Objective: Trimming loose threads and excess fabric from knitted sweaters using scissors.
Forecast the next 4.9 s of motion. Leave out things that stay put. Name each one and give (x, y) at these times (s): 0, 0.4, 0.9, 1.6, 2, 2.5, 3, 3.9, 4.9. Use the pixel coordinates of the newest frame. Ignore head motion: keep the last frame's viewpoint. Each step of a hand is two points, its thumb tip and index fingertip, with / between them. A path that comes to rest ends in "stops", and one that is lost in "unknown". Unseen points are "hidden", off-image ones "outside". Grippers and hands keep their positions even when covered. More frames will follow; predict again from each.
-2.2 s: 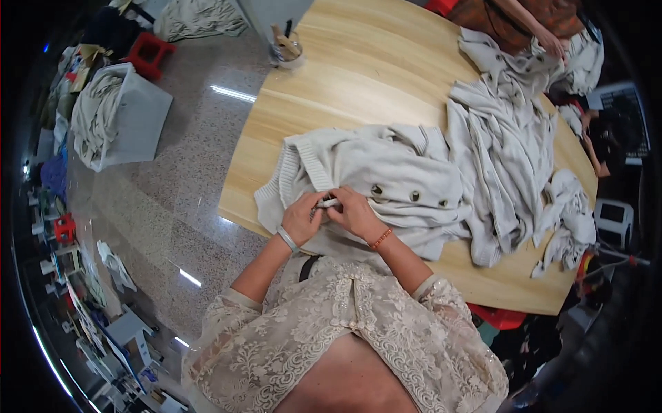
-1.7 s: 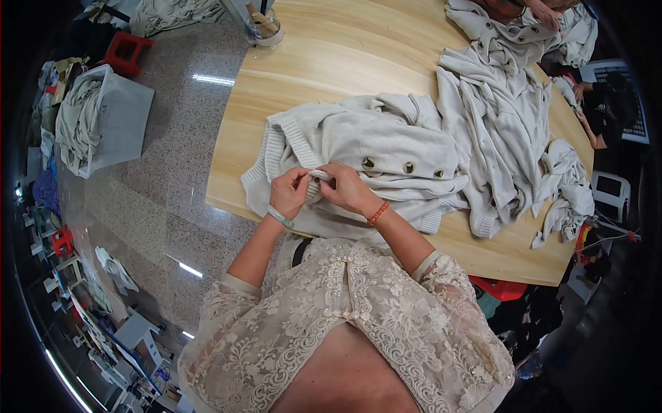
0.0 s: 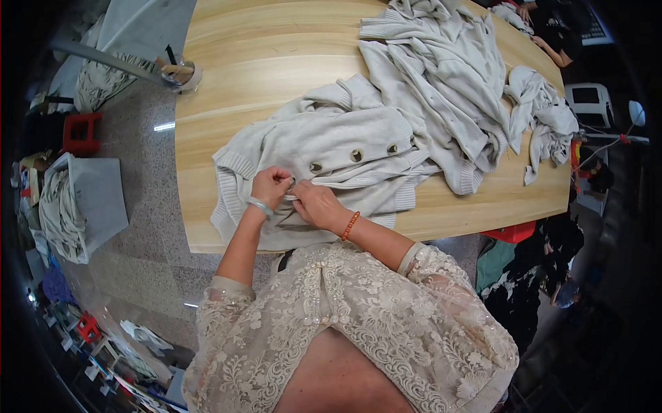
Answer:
light grey buttoned knit cardigan: (316, 165) (317, 166) (312, 167) (315, 168) (316, 167) (317, 169) (317, 167) (314, 173) (328, 162)
left hand: (290, 178)/(288, 175) (285, 197)/(289, 186) (283, 190)/(286, 185) (285, 188)/(281, 181) (322, 178)/(320, 176) (322, 192)/(323, 181) (313, 185)/(318, 179) (310, 194)/(306, 190) (353, 176)/(352, 175)
right hand: (298, 204)/(297, 195) (294, 202)/(297, 190) (304, 195)/(300, 190) (329, 195)/(328, 192) (331, 196)/(329, 188) (329, 194)/(330, 175) (336, 190)/(328, 177) (341, 196)/(346, 191) (359, 193)/(364, 179)

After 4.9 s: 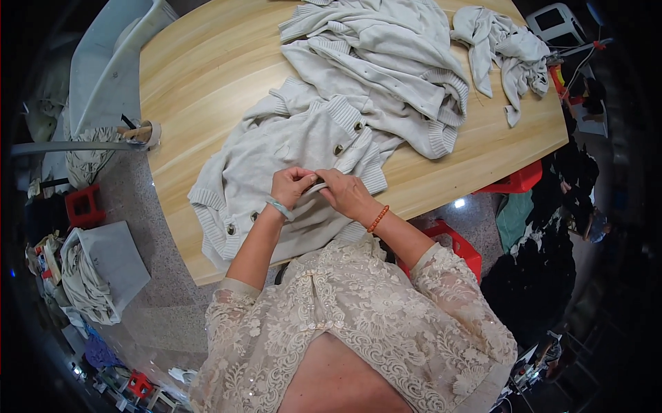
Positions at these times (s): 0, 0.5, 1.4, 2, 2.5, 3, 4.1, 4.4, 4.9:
light grey buttoned knit cardigan: (284, 170) (279, 178) (291, 182) (291, 175) (294, 171) (290, 177) (286, 177) (277, 181) (287, 178)
left hand: (313, 176)/(314, 175) (308, 188)/(311, 182) (301, 192)/(298, 186) (335, 179)/(335, 180) (330, 194)/(336, 184) (322, 191)/(327, 188) (366, 193)/(364, 193) (365, 188)/(365, 188) (347, 194)/(350, 189)
right hand: (322, 191)/(321, 176) (329, 188)/(320, 180) (344, 192)/(343, 187) (343, 195)/(343, 185) (339, 198)/(339, 184) (346, 193)/(338, 187) (368, 208)/(367, 198) (370, 202)/(369, 187) (370, 194)/(363, 187)

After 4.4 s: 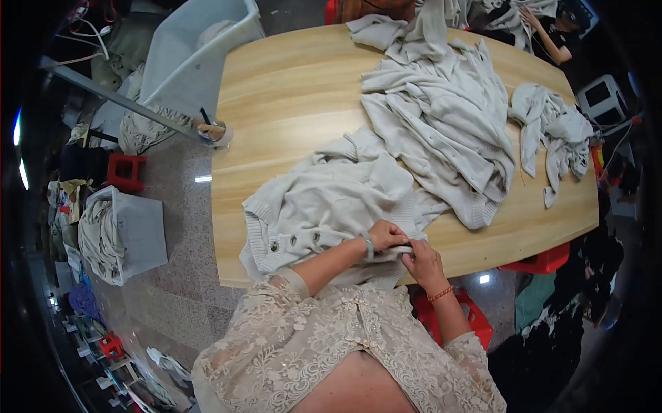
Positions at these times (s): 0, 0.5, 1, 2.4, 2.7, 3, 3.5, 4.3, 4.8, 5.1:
light grey buttoned knit cardigan: (329, 215) (340, 215) (340, 217) (357, 201) (220, 60) hidden hidden hidden hidden hidden
light grey buttoned knit cardigan: hidden hidden hidden (324, 216) (324, 216) (324, 216) (324, 221) (322, 217) (295, 174) (317, 184)
left hand: (405, 242)/(404, 242) (388, 242)/(392, 239) (390, 244)/(391, 239) (322, 174)/(336, 149) (173, 14)/outside (279, 210)/(277, 188) (270, 229)/(248, 213) (275, 247)/(254, 231) (202, 158)/(199, 145) (239, 212)/(232, 197)
right hand: (406, 255)/(409, 241) (409, 248)/(404, 240) (400, 249)/(398, 250) (434, 213)/(433, 201) (428, 201)/(428, 191) (396, 222)/(400, 206) (406, 223)/(410, 212) (379, 189)/(384, 195) (402, 75)/(401, 75) (409, 158)/(411, 158)

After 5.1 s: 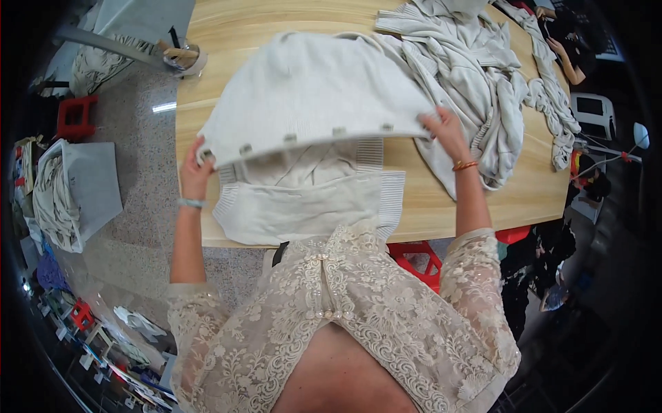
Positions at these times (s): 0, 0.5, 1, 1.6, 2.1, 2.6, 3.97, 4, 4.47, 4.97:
light grey buttoned knit cardigan: (316, 129) (319, 148) (312, 146) (306, 146) (307, 147) (308, 145) (321, 148) (321, 147) (322, 148) (315, 153)
left hand: (213, 158)/(203, 138) (233, 201)/(224, 185) (243, 191)/(240, 187) (247, 200)/(246, 196) (241, 168)/(240, 169) (246, 180)/(244, 180) (236, 193)/(238, 181) (236, 192)/(239, 181) (230, 187)/(234, 181) (222, 192)/(223, 186)
right hand: (422, 116)/(422, 116) (392, 182)/(400, 169) (434, 155)/(437, 150) (253, 205)/(253, 197) (257, 201)/(257, 196) (251, 188)/(247, 172) (247, 195)/(250, 187) (248, 195)/(250, 187) (250, 193)/(248, 188) (264, 197)/(264, 194)

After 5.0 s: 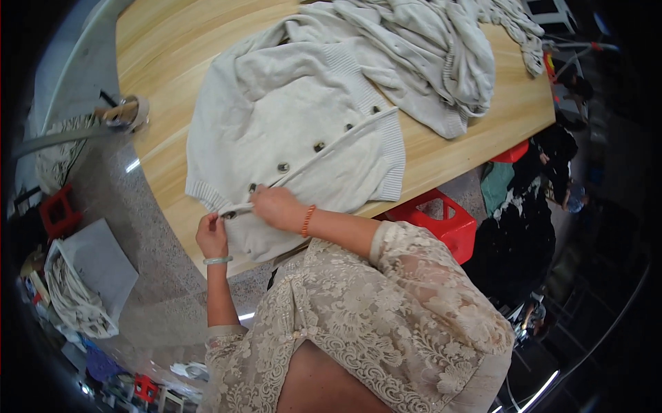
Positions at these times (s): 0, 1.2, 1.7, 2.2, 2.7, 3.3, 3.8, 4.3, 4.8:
light grey buttoned knit cardigan: (295, 145) (300, 142) (299, 142) (300, 143) (303, 140) stops
left hand: (219, 219)/(218, 213) (252, 199)/(254, 190) (246, 198)/(251, 194) (268, 180)/(264, 172) (282, 170)/(280, 167) (278, 180)/(280, 172) (278, 179)/(282, 177) (305, 162)/(306, 151) (312, 155)/(310, 152)
right hand: (261, 208)/(260, 205) (262, 200)/(263, 191) (271, 197)/(265, 195) (303, 183)/(304, 178) (295, 182)/(293, 170) (298, 179)/(296, 174) (300, 183)/(297, 184) (333, 167)/(332, 165) (326, 168)/(324, 159)

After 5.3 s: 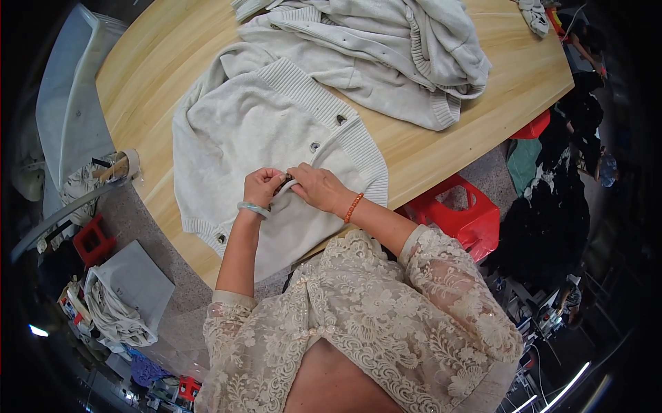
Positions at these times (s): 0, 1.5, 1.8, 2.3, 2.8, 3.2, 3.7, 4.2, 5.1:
left hand: (283, 174)/(282, 176) (275, 189)/(275, 187) (299, 170)/(299, 158) (315, 157)/(312, 158) (312, 169)/(314, 159) (305, 165)/(310, 159) (309, 165)/(311, 160) (343, 137)/(341, 128) (347, 150)/(345, 139)
right hand: (295, 189)/(292, 174) (302, 187)/(303, 181) (321, 170)/(322, 164) (324, 170)/(324, 160) (325, 168)/(321, 155) (328, 161)/(321, 158) (335, 166)/(332, 159) (360, 149)/(356, 142) (354, 150)/(354, 136)

